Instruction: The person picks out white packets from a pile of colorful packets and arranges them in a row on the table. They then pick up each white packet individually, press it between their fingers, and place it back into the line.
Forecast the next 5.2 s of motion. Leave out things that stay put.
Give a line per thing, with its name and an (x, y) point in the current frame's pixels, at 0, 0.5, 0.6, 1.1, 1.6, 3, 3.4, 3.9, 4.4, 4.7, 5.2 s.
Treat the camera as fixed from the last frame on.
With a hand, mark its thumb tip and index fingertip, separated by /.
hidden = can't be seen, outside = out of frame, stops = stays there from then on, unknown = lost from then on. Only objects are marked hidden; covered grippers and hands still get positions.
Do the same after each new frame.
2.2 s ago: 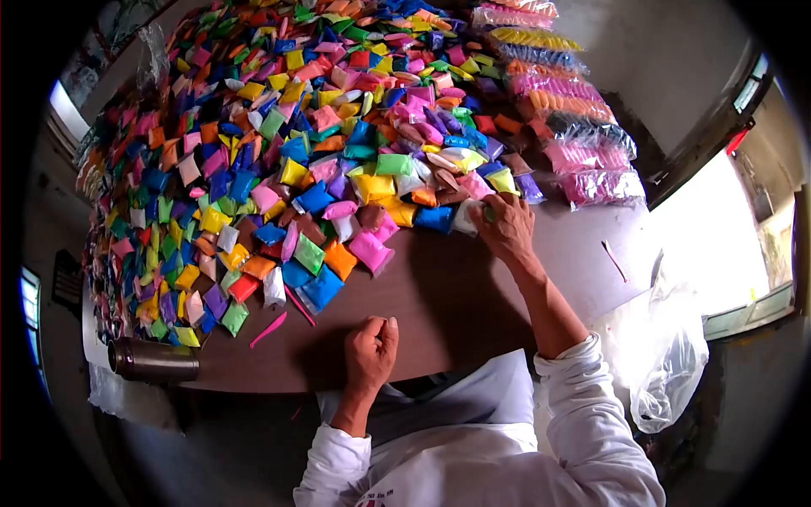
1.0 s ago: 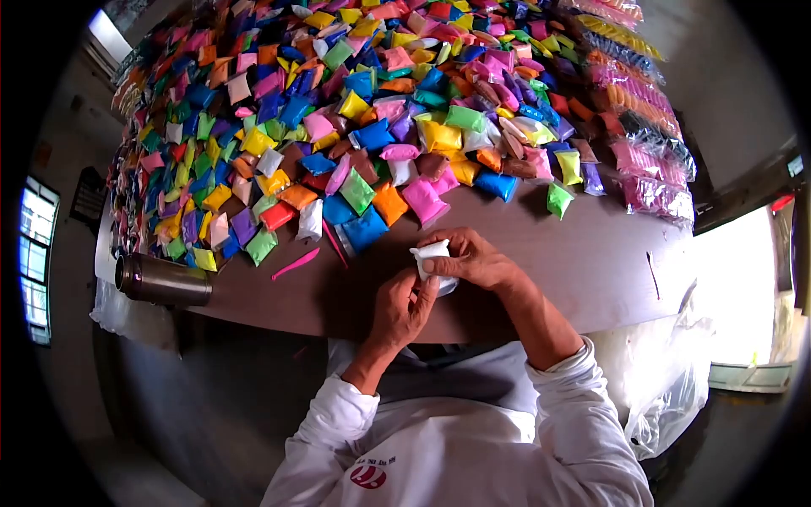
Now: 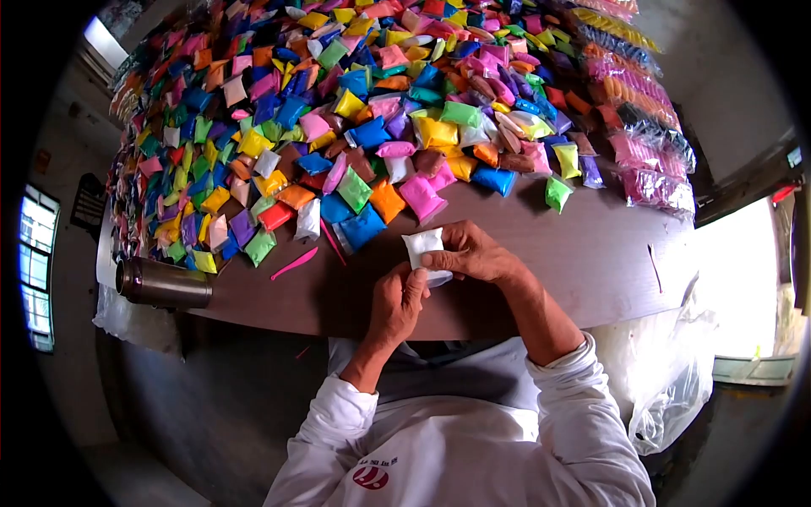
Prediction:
white packet: (427, 255) (431, 255) (425, 254) (434, 257) (429, 259) (433, 254) (440, 255) (424, 258) (422, 255) (427, 259) (429, 229)
left hand: (422, 270)/(425, 278) (426, 270)/(425, 282) (423, 268)/(425, 281) (424, 269)/(430, 285) (425, 277)/(436, 279) (424, 271)/(431, 284) (430, 276)/(427, 286) (427, 276)/(430, 284) (437, 286)/(437, 278) (428, 279)/(433, 281) (438, 284)/(429, 288)
right hand: (424, 262)/(424, 263) (430, 253)/(427, 259) (433, 247)/(426, 254) (447, 259)/(416, 241) (420, 268)/(425, 257) (430, 257)/(428, 257) (438, 252)/(433, 257) (439, 262)/(421, 257) (433, 261)/(424, 253) (431, 258)/(421, 257) (432, 225)/(425, 218)

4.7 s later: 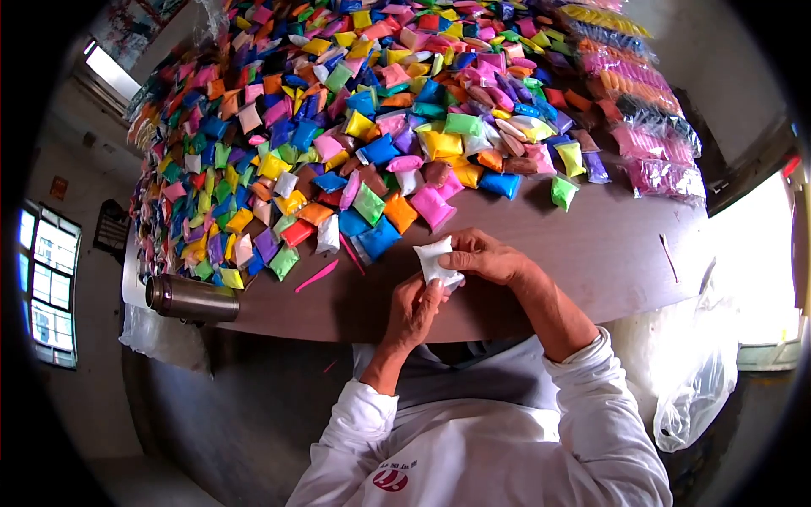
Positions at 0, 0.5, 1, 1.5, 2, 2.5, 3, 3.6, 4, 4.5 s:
white packet: (438, 264) (439, 235) (346, 280) (347, 288) stops
white packet: (328, 234) (328, 234) (328, 234) (326, 236) (338, 231) (453, 262) (446, 268) (447, 263) (442, 262) (441, 259)
left hand: (439, 282)/(446, 285) (449, 286)/(442, 291) (444, 293)/(440, 286) (447, 297)/(442, 280) (443, 292)/(442, 287) (446, 291)/(437, 294) (438, 285)/(439, 287) (435, 285)/(444, 294) stops
right hand: (440, 262)/(432, 262) (440, 231)/(434, 226) (338, 279)/(346, 261) (325, 231)/(331, 219) (328, 240)/(325, 217) (447, 262)/(438, 254) (438, 277)/(435, 273) (439, 260)/(436, 281) (436, 264)/(438, 288) (444, 250)/(439, 266)

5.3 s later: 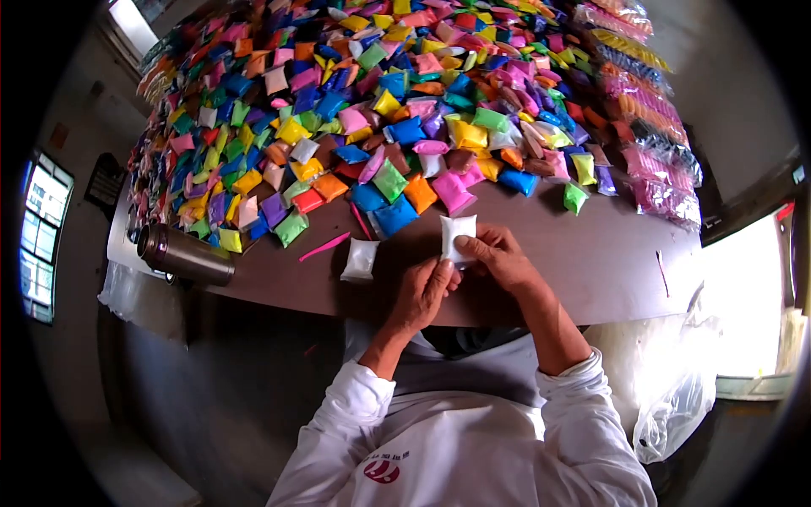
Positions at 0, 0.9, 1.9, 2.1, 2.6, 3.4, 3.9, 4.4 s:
white packet: (457, 240) (392, 263) (377, 267) stops
white packet: (431, 164) (431, 164) (431, 164) (427, 161) (449, 169) (466, 276) (466, 276) (467, 283)
left hand: (448, 261)/(456, 278) (479, 309)/(477, 288) (477, 304)/(473, 299) (478, 305)/(470, 305) (477, 304)/(471, 305) (477, 301)/(467, 296) (460, 293)/(464, 295) (450, 289)/(463, 308)
right hand: (461, 239)/(454, 245) (401, 261)/(405, 235) (423, 185)/(422, 174) (433, 173)/(419, 147) (471, 156)/(455, 159) (472, 275)/(463, 273) (499, 277)/(484, 235) (475, 294)/(469, 270)

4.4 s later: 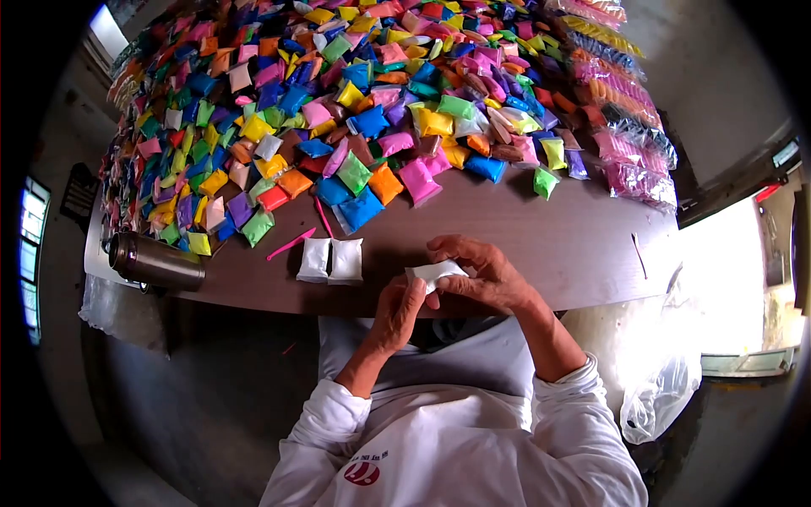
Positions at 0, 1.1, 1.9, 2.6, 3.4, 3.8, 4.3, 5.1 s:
white packet: (436, 274) (437, 258) (377, 254) stops
white packet: (468, 127) (468, 127) (468, 127) (468, 127) (465, 120) (448, 241) (443, 277) (447, 276)
left hand: (418, 280)/(434, 300) (437, 288)/(436, 296) (448, 302)/(443, 295) (452, 297)/(446, 294) (452, 298)/(444, 302) (457, 301)/(442, 302) (448, 298)/(441, 293) (451, 297)/(443, 294)
right hand: (444, 284)/(437, 260) (441, 258)/(437, 251) (385, 250)/(385, 227) (392, 237)/(392, 220) (471, 125)/(476, 112) (468, 256)/(473, 241) (460, 269)/(461, 256) (443, 282)/(440, 282)

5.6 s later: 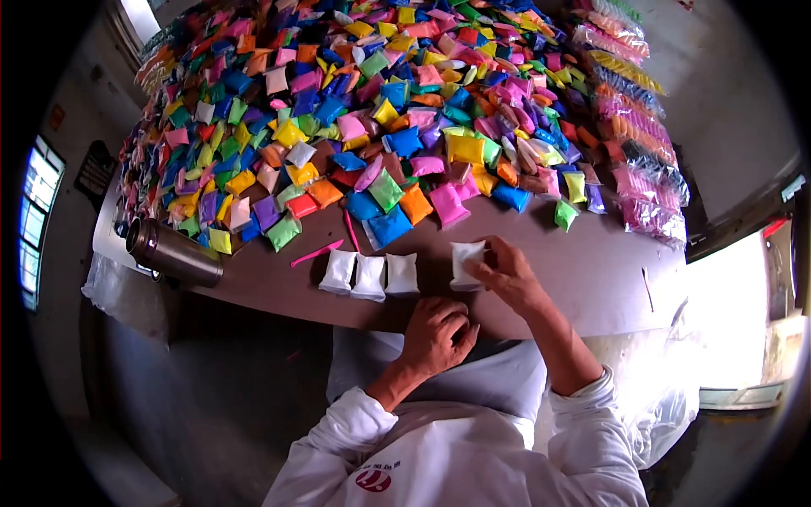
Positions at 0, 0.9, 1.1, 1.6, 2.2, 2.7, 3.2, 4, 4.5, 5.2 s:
white packet: (468, 265) (435, 274) stops
white packet: hidden (509, 149) (509, 149) (509, 149) (510, 145) (516, 144) (513, 237) (490, 312) stops
right hand: (473, 262)/(474, 259) (450, 266)/(455, 250) (447, 273)/(450, 255) (467, 249)/(468, 236) (513, 158)/(516, 159) (524, 144)/(519, 144) (527, 232)/(517, 229) (491, 312)/(482, 294) (487, 301)/(479, 298) (495, 294)/(484, 305)

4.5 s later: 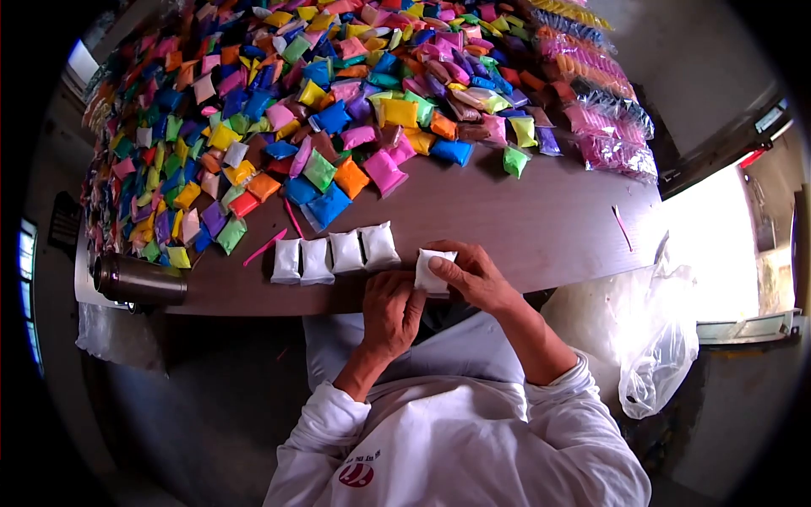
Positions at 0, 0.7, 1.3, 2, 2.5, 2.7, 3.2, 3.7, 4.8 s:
white packet: (435, 271) (439, 271) (427, 282) (430, 284) (436, 283) (444, 273) (420, 245) (418, 239) (413, 239)
right hand: (431, 265)/(426, 263) (440, 256)/(435, 270) (440, 287)/(424, 263) (429, 278)/(435, 276) (427, 277)/(435, 272) (438, 262)/(442, 254) (420, 249)/(427, 225) (423, 246)/(433, 221) (480, 105)/(485, 97)

